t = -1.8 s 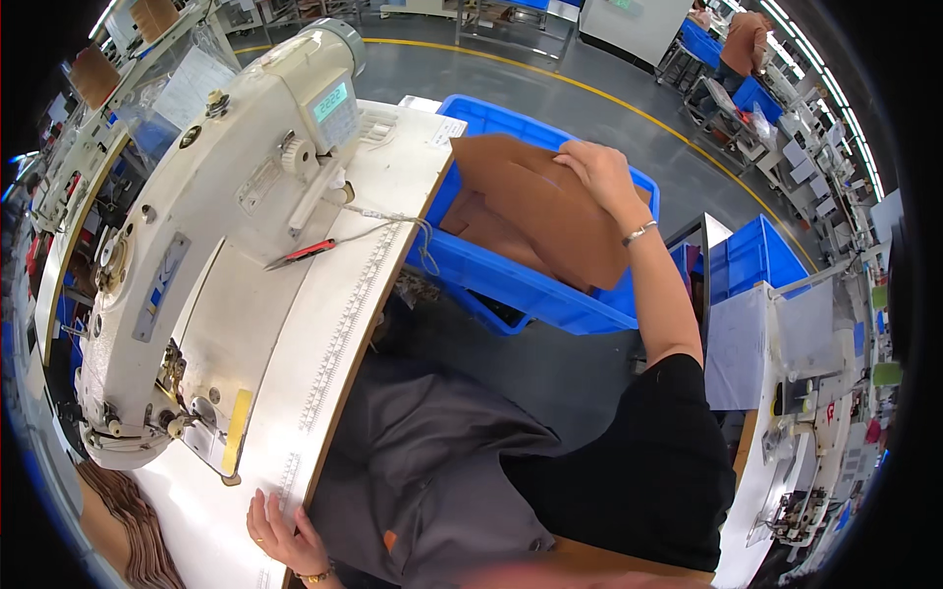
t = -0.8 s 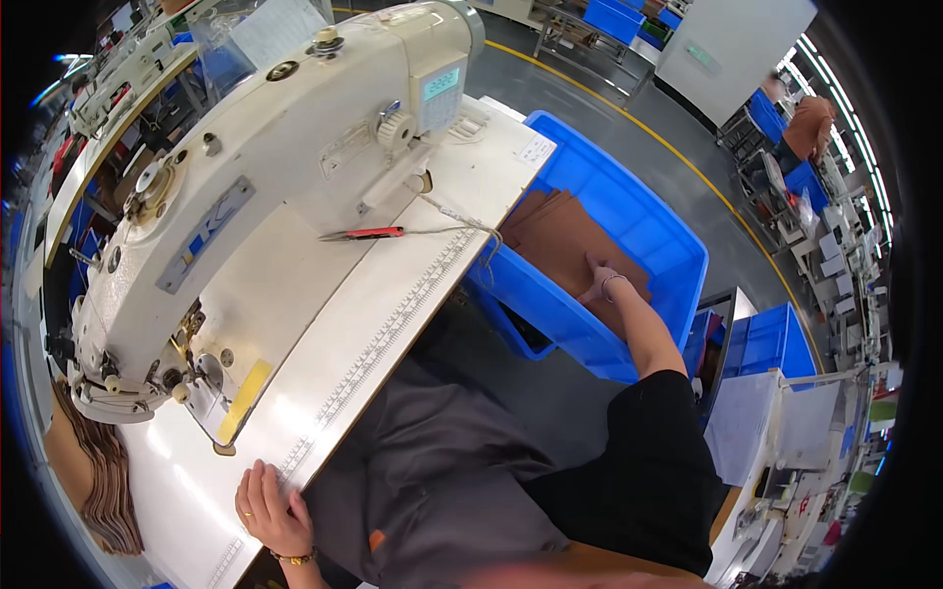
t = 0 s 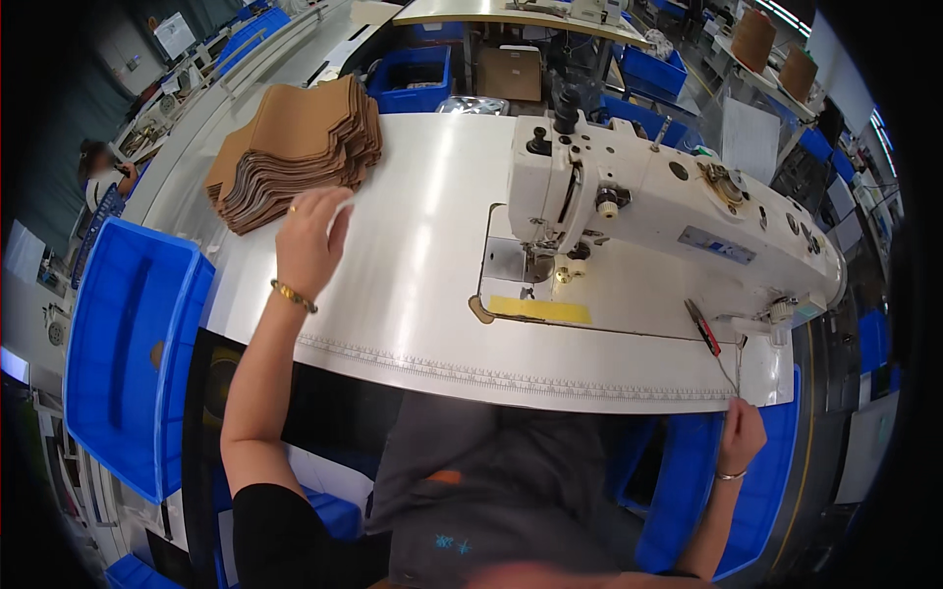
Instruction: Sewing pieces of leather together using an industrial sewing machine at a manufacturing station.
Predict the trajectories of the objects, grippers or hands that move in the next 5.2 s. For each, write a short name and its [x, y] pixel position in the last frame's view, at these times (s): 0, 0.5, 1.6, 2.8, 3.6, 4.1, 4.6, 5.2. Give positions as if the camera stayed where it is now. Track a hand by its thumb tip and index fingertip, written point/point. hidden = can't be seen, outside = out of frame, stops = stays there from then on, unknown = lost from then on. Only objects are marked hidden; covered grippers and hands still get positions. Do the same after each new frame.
brown leather panel: [284, 125] [285, 125] [380, 273] [380, 273] [401, 255] [494, 259] [546, 248] [533, 251]
left hand: [347, 208]/[347, 195] [307, 152]/[310, 154] [241, 530]/[216, 382] [244, 529]/[221, 377] [404, 364]/[386, 308] [472, 372]/[482, 322] [504, 354]/[516, 295] [510, 308]/[519, 280]
right hand: [730, 403]/[732, 403] [583, 387]/[588, 375] [559, 383]/[560, 371] [560, 380]/[559, 369] [504, 331]/[499, 315] [605, 329]/[602, 314] [632, 331]/[631, 319] [540, 285]/[540, 283]

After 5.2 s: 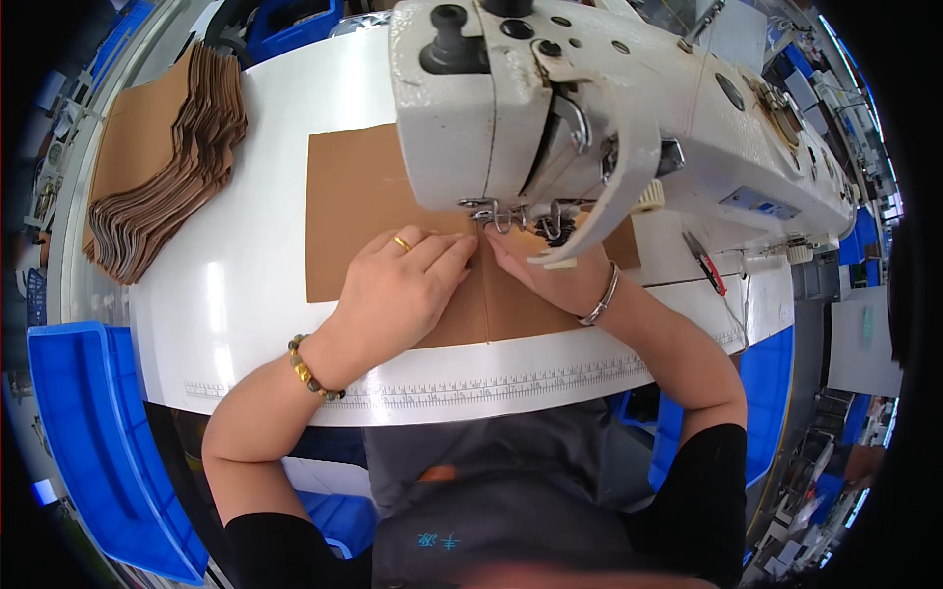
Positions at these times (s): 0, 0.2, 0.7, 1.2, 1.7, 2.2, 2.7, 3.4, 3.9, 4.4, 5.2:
brown leather panel: [479, 239] [468, 239] [460, 239] [431, 242] [360, 267] [341, 285] [344, 280] [343, 276] [340, 277] [373, 266] [498, 249]
left hand: [461, 281]/[465, 240] [458, 249]/[471, 226] [438, 255]/[441, 230] [481, 317]/[466, 235] [491, 306]/[477, 233] [493, 303]/[475, 231] [493, 299]/[476, 229] [490, 302]/[476, 230] [490, 303]/[477, 230] [482, 309]/[472, 233] [477, 308]/[458, 224]
right hand: [493, 239]/[493, 237] [492, 251]/[490, 245] [511, 295]/[504, 250] [508, 293]/[498, 241] [872, 215]/[862, 197] [864, 210]/[853, 201] [863, 220]/[850, 205] [859, 226]/[847, 208] [858, 226]/[847, 209] [846, 229]/[841, 210] [503, 225]/[520, 240]

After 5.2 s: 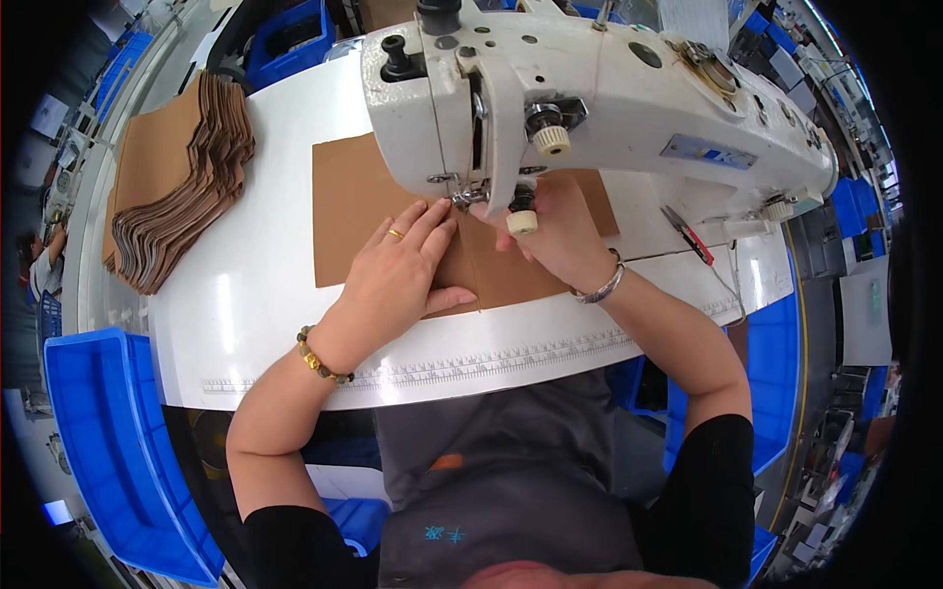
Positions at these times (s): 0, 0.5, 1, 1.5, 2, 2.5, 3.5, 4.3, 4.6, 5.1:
brown leather panel: [464, 221] [457, 217] [463, 218] [462, 220] [462, 216] [462, 213] [465, 209] [462, 357] [480, 353] [741, 359]
right hand: [482, 214]/[502, 228] [498, 215]/[494, 210] [494, 223]/[502, 219] [488, 270]/[465, 253] [486, 268]/[464, 250] [483, 267]/[468, 247] [497, 237]/[497, 229] [468, 271]/[487, 241] [473, 299]/[500, 259] [745, 361]/[759, 347]

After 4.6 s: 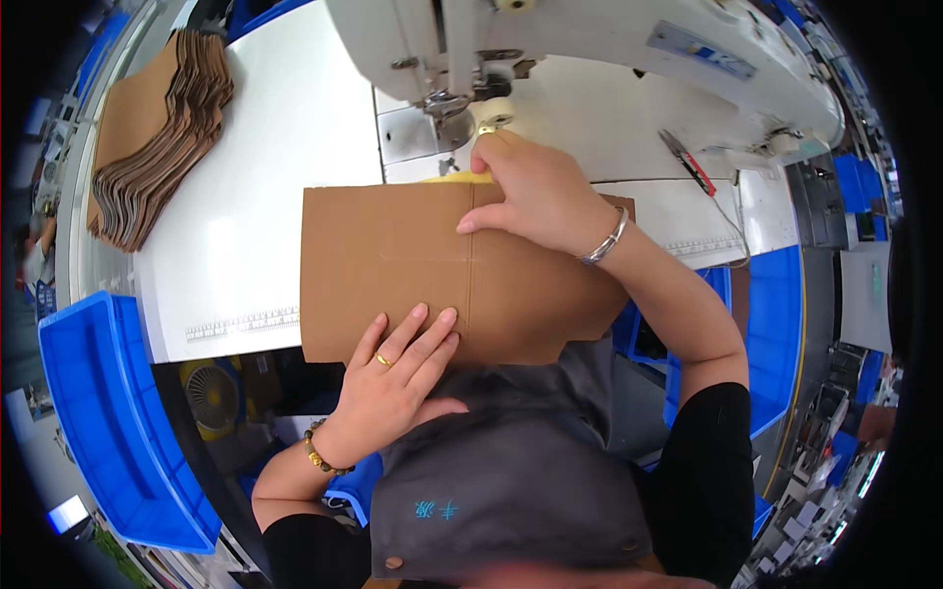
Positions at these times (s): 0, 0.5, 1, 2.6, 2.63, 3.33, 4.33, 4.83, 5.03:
brown leather panel: [470, 272] [677, 249] [793, 345] [755, 329] stops
brown leather panel: [133, 115] [133, 115] [133, 115] [133, 115] [133, 115] [135, 114] [123, 124] [120, 126] [111, 120]
left hand: [461, 408]/[448, 340] [424, 362]/[403, 313] [410, 306]/[394, 271] [234, 201]/[221, 183] [203, 185]/[192, 173] [206, 78]/[175, 73] [144, 132]/[147, 146] [135, 137]/[139, 147] [107, 140]/[114, 136]
right hand: [464, 218]/[494, 177] [760, 303]/[774, 290] [802, 348]/[808, 358] [648, 251]/[650, 246] [612, 253]/[614, 246] [521, 262]/[518, 254] stops

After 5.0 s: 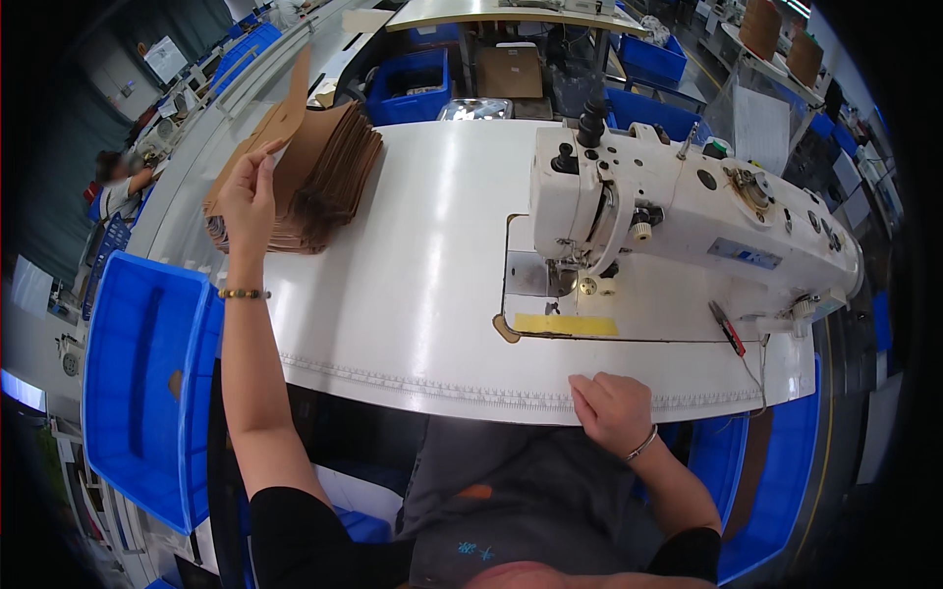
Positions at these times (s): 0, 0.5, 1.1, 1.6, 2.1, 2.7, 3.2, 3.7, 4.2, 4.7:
brown leather panel: [268, 140] [412, 312] [528, 297] [554, 285] [553, 281] [548, 279] [548, 276] [541, 278] stops
left hand: [268, 159]/[272, 158] [474, 391]/[474, 379] [497, 396]/[513, 340] [536, 372]/[546, 311] [534, 360]/[541, 310] [523, 298]/[532, 291] [539, 342]/[546, 294] [545, 339]/[541, 273] [552, 335]/[543, 271] [559, 329]/[546, 266]
right hand: [575, 394]/[575, 383] [514, 374]/[507, 357] [662, 313]/[650, 297] [601, 312]/[595, 305] [561, 294]/[572, 298] [565, 335]/[564, 309] [564, 348]/[560, 298] [569, 344]/[564, 295] [573, 338]/[567, 289] [881, 222]/[881, 216]

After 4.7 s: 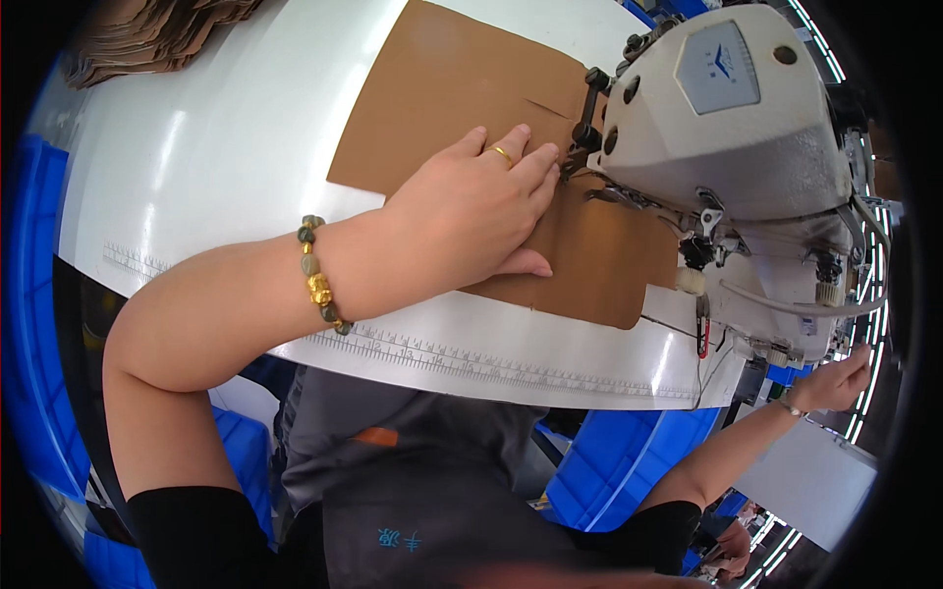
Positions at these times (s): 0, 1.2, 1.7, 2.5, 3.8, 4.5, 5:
right hand: [864, 352]/[864, 343] [822, 358]/[817, 349] stops

